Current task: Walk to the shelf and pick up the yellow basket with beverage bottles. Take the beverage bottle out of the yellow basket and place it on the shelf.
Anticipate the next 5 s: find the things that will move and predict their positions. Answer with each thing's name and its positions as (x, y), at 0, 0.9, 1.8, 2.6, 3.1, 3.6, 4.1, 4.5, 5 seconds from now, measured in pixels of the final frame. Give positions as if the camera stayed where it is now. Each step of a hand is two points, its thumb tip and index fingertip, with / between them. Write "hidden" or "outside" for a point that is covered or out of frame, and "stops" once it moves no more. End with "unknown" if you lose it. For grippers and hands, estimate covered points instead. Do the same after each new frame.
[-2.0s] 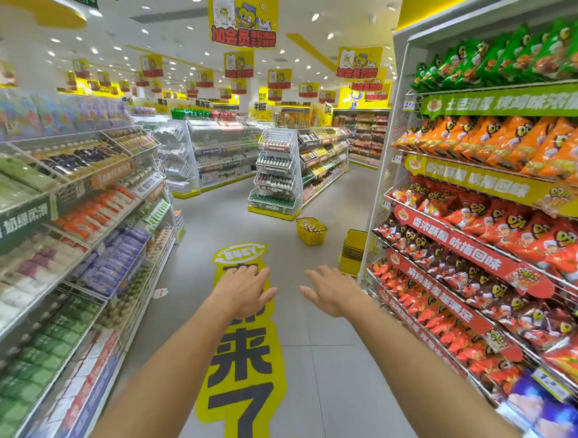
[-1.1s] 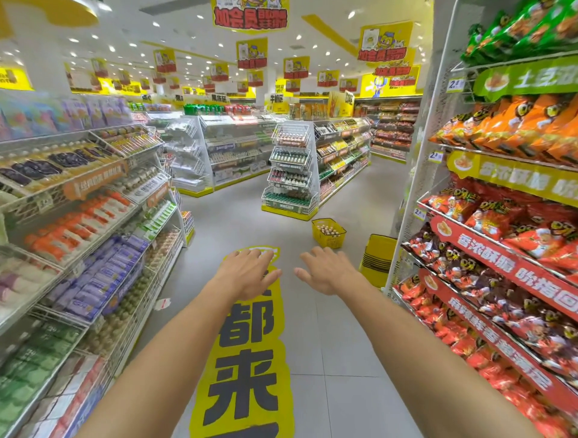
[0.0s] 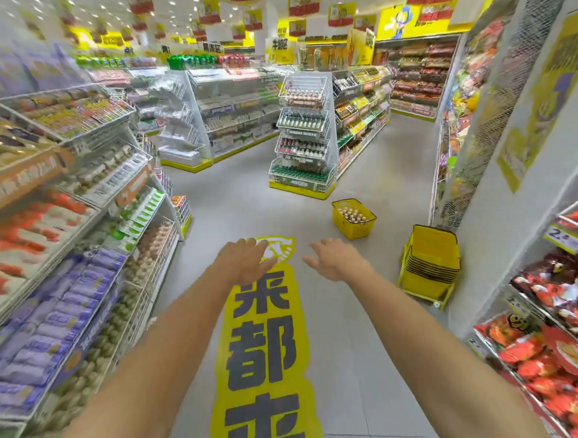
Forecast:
left hand: (274, 259)/(264, 244) (272, 163)/(267, 160) (273, 133)/(268, 134) (325, 130)/(324, 132) (348, 145)/(349, 148) (343, 168)/(344, 171) (348, 193)/(348, 194) (352, 207)/(353, 208) (351, 213)/(353, 214)
right hand: (305, 256)/(313, 245) (294, 164)/(301, 163) (289, 135)/(292, 136) (339, 134)/(345, 136) (357, 153)/(363, 158) (349, 174)/(353, 180) (354, 199)/(357, 204) (358, 211)/(363, 215) (364, 219)/(365, 220)

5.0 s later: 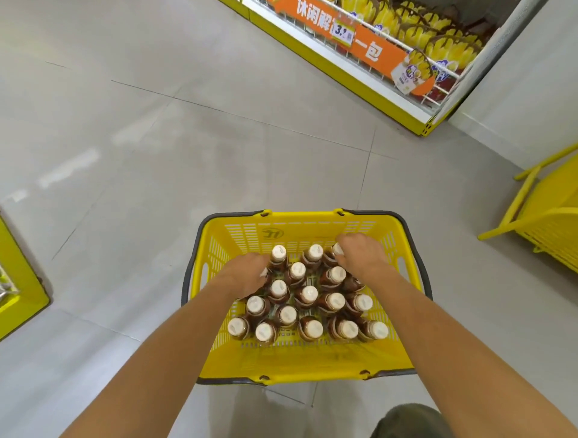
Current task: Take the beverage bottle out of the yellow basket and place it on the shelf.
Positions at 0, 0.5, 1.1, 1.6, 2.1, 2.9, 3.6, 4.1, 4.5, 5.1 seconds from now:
brown Nescafe coffee bottle: (264, 278) (257, 265) hidden hidden hidden hidden hidden hidden hidden hidden

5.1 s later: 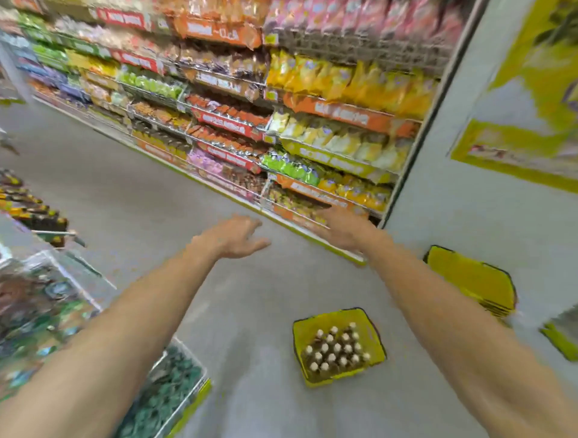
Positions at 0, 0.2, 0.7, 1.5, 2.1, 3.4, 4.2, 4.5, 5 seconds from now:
brown Nescafe coffee bottle: (313, 350) (313, 350) (313, 350) (313, 350) (309, 353) (331, 256) outside outside outside
brown Nescafe coffee bottle: (344, 325) (344, 325) (344, 325) (344, 325) (333, 334) (338, 246) outside outside outside
left hand: (269, 241)/(259, 222) (350, 252)/(337, 235) (354, 293)/(336, 288) (334, 339)/(323, 341) (311, 352)/(307, 349) (321, 248)/(315, 238) outside outside outside
right hand: (309, 228)/(318, 221) (387, 246)/(399, 243) (393, 287)/(394, 282) (359, 331)/(363, 332) (332, 334)/(335, 333) (333, 234)/(330, 234) outside outside outside

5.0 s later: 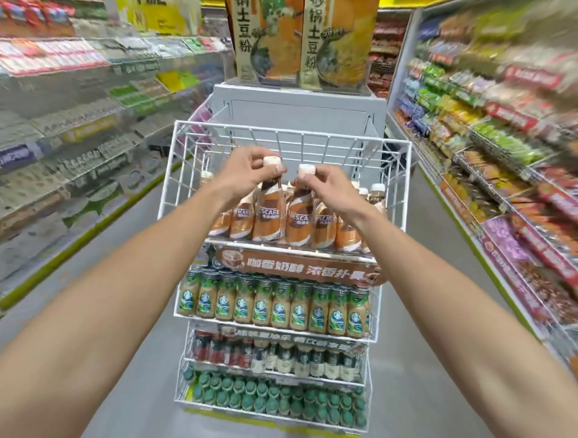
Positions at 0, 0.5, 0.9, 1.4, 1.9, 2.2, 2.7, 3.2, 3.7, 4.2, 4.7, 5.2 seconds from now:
left hand: (283, 172)/(279, 162) (285, 184)/(283, 181) (288, 184)/(283, 183) (308, 169)/(299, 153) outside outside outside outside outside outside outside outside
right hand: (301, 176)/(297, 182) (297, 182)/(297, 181) (296, 185)/(299, 189) (324, 165)/(330, 163) outside unknown

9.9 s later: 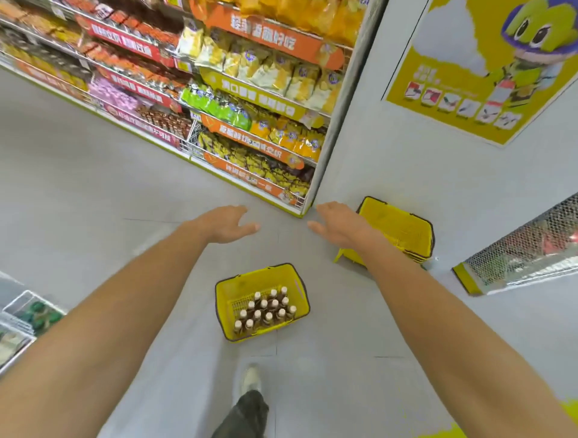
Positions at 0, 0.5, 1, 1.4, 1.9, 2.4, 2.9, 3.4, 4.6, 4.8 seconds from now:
brown Nescafe coffee bottle: (251, 309) (251, 309) (251, 309) (251, 309) (244, 311) (240, 301) (193, 247) outside hidden hidden
brown Nescafe coffee bottle: (257, 299) (257, 299) (257, 299) (257, 299) (256, 297) (253, 289) (210, 230) outside hidden outside
left hand: (258, 225)/(246, 205) (261, 266)/(244, 264) (265, 288)/(247, 293) (247, 305)/(235, 299) (242, 309)/(241, 311) (239, 295)/(234, 296) (184, 237)/(176, 237) outside unknown
right hand: (309, 224)/(320, 210) (303, 266)/(307, 260) (296, 280)/(300, 277) (264, 295)/(264, 288) (254, 296)/(256, 292) (252, 284)/(252, 282) (203, 215)/(204, 215) outside unknown

